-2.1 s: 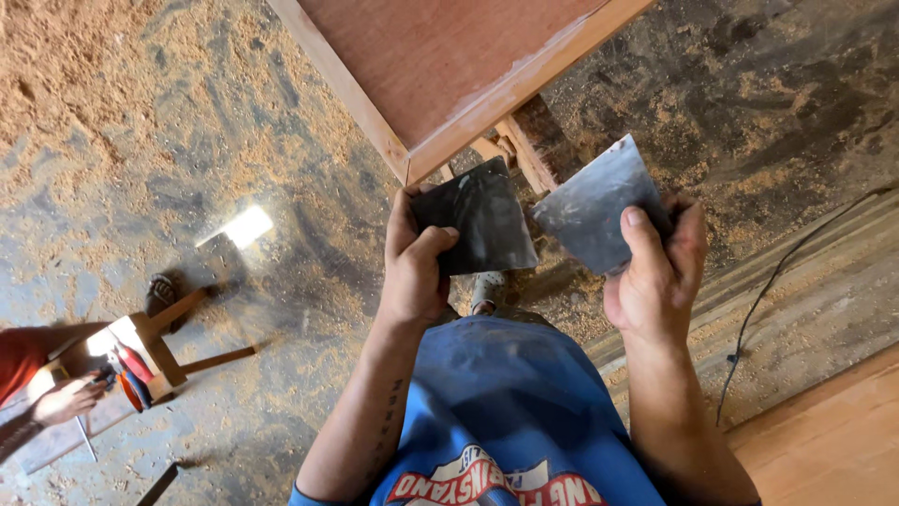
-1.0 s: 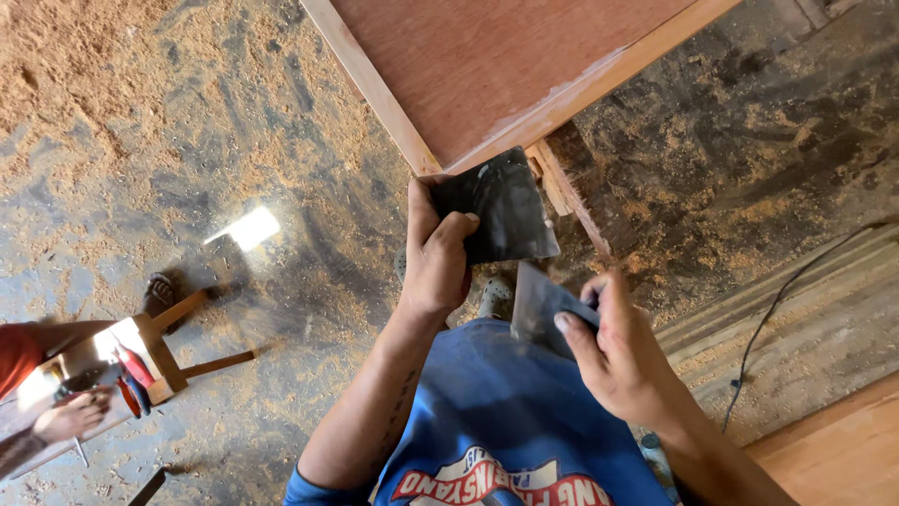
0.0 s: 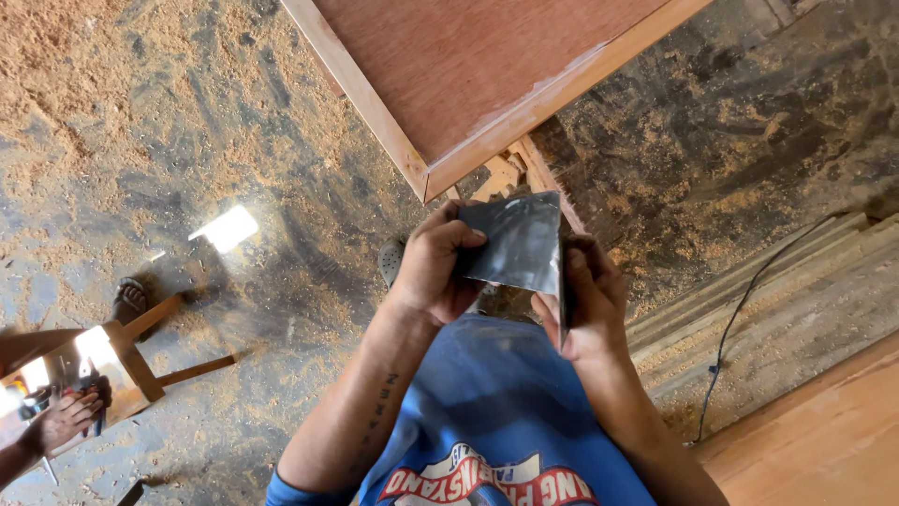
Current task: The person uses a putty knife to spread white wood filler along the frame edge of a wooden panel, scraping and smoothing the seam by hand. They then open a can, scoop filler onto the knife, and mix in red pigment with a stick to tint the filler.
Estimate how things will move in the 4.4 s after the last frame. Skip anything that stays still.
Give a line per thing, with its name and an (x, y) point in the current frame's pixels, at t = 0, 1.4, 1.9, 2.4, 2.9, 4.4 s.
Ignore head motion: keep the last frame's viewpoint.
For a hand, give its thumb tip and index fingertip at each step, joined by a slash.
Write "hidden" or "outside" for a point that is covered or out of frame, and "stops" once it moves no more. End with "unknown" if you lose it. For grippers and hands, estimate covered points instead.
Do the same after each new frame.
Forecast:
dark square metal scraper: (511, 242) (495, 269) (492, 305) (416, 243) (381, 309) (506, 224)
filler-smeared metal scraper: (563, 281) (589, 324) (583, 277) (554, 267) (490, 224) (638, 55)
left hand: (478, 235)/(486, 205) (470, 247)/(486, 224) (473, 275)/(498, 244) (388, 236)/(393, 215) (356, 319)/(359, 293) (488, 227)/(484, 216)
right hand: (582, 261)/(565, 254) (587, 301)/(595, 270) (581, 248)/(604, 223) (570, 254)/(585, 234) (517, 202)/(499, 178) (631, 70)/(628, 57)

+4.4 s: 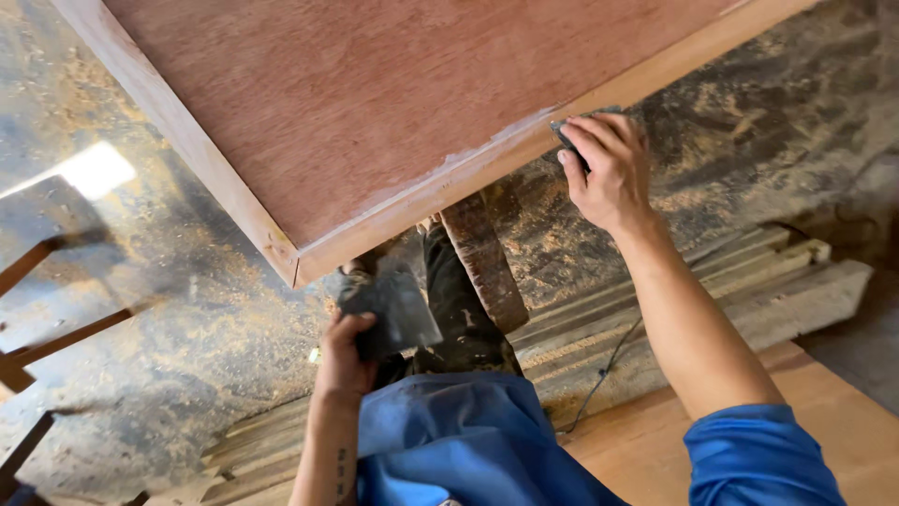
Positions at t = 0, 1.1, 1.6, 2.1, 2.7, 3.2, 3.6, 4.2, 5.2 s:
dark square metal scraper: (392, 312) (396, 313) (489, 290) (580, 257) (629, 230) (677, 262) (688, 274) (668, 259) (654, 248)
filler-smeared metal scraper: (579, 134) (583, 106) (606, 79) (658, 285) (517, 36) (523, 17) (543, 17) (628, 47) (733, 145)
left hand: (368, 319)/(369, 296) (372, 314)/(371, 297) (473, 308)/(470, 288) (560, 267)/(548, 252) (621, 261)/(591, 243) (684, 288)/(648, 275) (698, 301)/(661, 290) (658, 299)/(639, 293) (627, 268)/(629, 261)
right hand: (566, 151)/(568, 130) (565, 146)/(558, 129) (610, 126)/(590, 112) (680, 286)/(644, 259) (552, 60)/(535, 63) (557, 39)/(539, 46) (577, 44)/(556, 49) (632, 59)/(623, 48) (721, 138)/(679, 137)

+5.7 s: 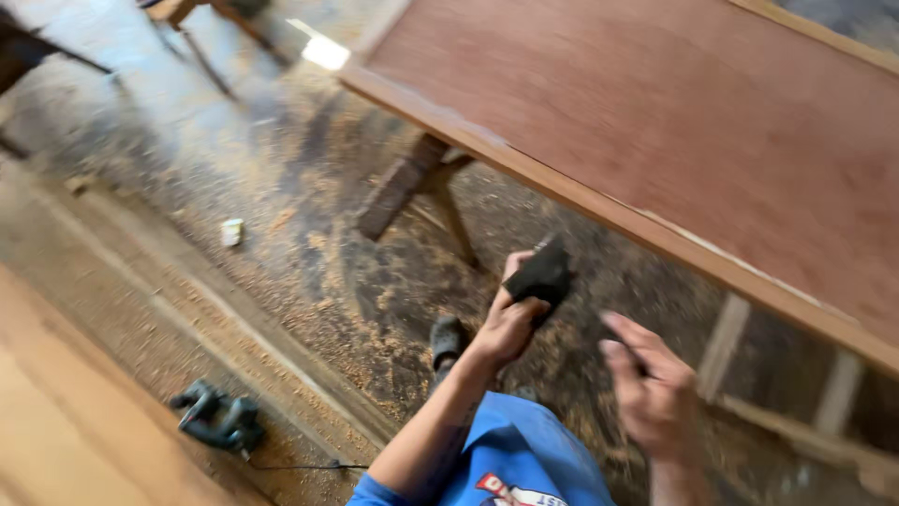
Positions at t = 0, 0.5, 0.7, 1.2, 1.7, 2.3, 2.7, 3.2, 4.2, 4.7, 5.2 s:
dark square metal scraper: (541, 277) (634, 350) (638, 369) (606, 297) (555, 308) (593, 322) (602, 322) (576, 325) (620, 340) (655, 393) (607, 383)
filler-smeared metal scraper: (632, 357) (641, 393) (704, 382) (683, 346) (655, 350) (620, 342) (635, 342) (635, 366) (635, 405) (699, 432) (744, 422)
left hand: (541, 310)/(548, 261) (628, 399)/(649, 370) (618, 397)/(661, 346) (586, 310)/(594, 272) (534, 266)/(581, 281) (592, 352)/(607, 283) (600, 354)/(619, 280) (586, 358)/(610, 284) (635, 384)/(634, 322) (621, 418)/(672, 365) (608, 434)/(634, 371)
right hand: (614, 348)/(614, 323) (649, 405)/(654, 378) (691, 390)/(699, 366) (719, 335)/(691, 327) (672, 340)/(661, 326) (612, 337)/(612, 316) (615, 330)/(614, 310) (601, 333)/(603, 314) (633, 380)/(635, 376) (691, 423)/(710, 385) (776, 441)/(785, 441)

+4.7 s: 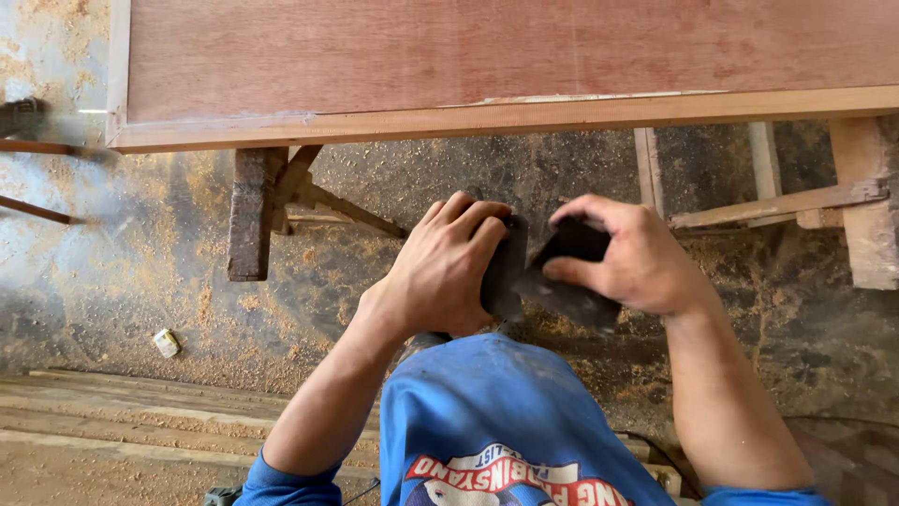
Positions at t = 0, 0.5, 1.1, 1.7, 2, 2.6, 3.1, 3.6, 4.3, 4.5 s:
dark square metal scraper: (506, 267) (493, 278) (558, 239) (564, 253) (563, 252) (537, 238) (500, 229) (508, 243) (531, 258) (523, 231)
filler-smeared metal scraper: (570, 275) (644, 235) (560, 300) (564, 287) (570, 303) (524, 273) (587, 248) (602, 258) (577, 250) (516, 271)
left hand: (494, 307)/(502, 233) (513, 323)/(515, 252) (567, 279)/(601, 218) (575, 288)/(580, 278) (574, 306)/(580, 235) (545, 290)/(564, 205) (525, 248)/(489, 210) (514, 256)/(511, 230) (518, 295)/(543, 217) (529, 267)/(535, 194)
right hand: (558, 272)/(561, 227) (674, 235)/(683, 230) (602, 271)/(612, 274) (603, 323)/(609, 314) (577, 308)/(571, 284) (553, 292)/(543, 262) (585, 257)/(587, 242) (596, 264)/(599, 242) (575, 253)/(570, 221) (535, 285)/(523, 250)

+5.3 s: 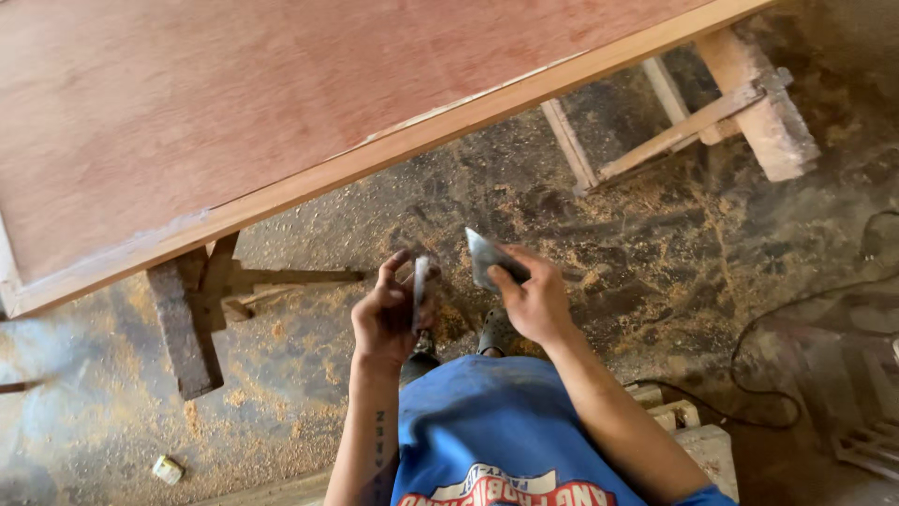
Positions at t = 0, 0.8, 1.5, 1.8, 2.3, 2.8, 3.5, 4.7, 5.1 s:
dark square metal scraper: (420, 292) (457, 282) (490, 287) (501, 266) (590, 277) (533, 167) (520, 36) (507, 91) (394, 119)
filler-smeared metal scraper: (493, 261) (488, 285) (520, 261) (531, 361) (660, 340) (720, 313) outside stops
blue can of wood filler: hidden hidden hidden hidden hidden hidden hidden outside (422, 10)
left hand: (393, 295)/(408, 256) (455, 317)/(463, 238) (508, 312)/(500, 276) (532, 315)/(509, 245) (589, 336)/(600, 237) (554, 205)/(548, 150) (549, 43)/(521, 25) (519, 82)/(490, 99) (407, 117)/(376, 124)
right hand: (490, 271)/(492, 250) (477, 287)/(467, 266) (528, 238)/(534, 235) (524, 335)/(530, 308) (652, 343)/(658, 298) (714, 311)/(736, 313) (589, 67)/(595, 46) outside (451, 44)/outside

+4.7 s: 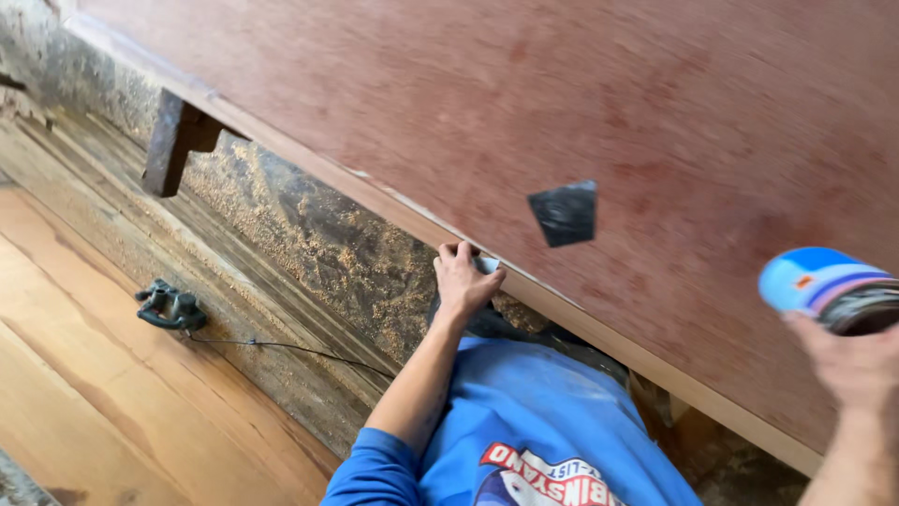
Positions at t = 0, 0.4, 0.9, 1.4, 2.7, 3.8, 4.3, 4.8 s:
dark square metal scraper: (486, 263) (375, 199) (326, 169) (315, 173) (304, 177) (301, 128) (238, 107) (288, 133)
blue can of wood filler: (829, 290) (447, 171) (328, 115) stops
round metal can lid: hidden hidden (334, 126) (364, 161) stops
small red pigment container with stick: (865, 390) (865, 390) (865, 390) (865, 390) (495, 160) (426, 120) stops
flat wooden stirring stick: hidden hidden (259, 90) (272, 91) (272, 91) hidden (346, 107) (347, 108)
left hand: (499, 270)/(472, 251) (385, 209)/(362, 185) (347, 177)/(294, 125) (340, 176)/(308, 142) (334, 190)/(290, 146) (312, 164)/(318, 78) (198, 78)/(276, 70) (288, 137)/(313, 108)
right hand: (754, 307)/(859, 273) (454, 210)/(459, 126) (352, 162)/(352, 88) (619, 277)/(655, 292) (487, 174)/(517, 164) (303, 135)/(312, 100) (332, 101)/(338, 100) (314, 105)/(317, 87)

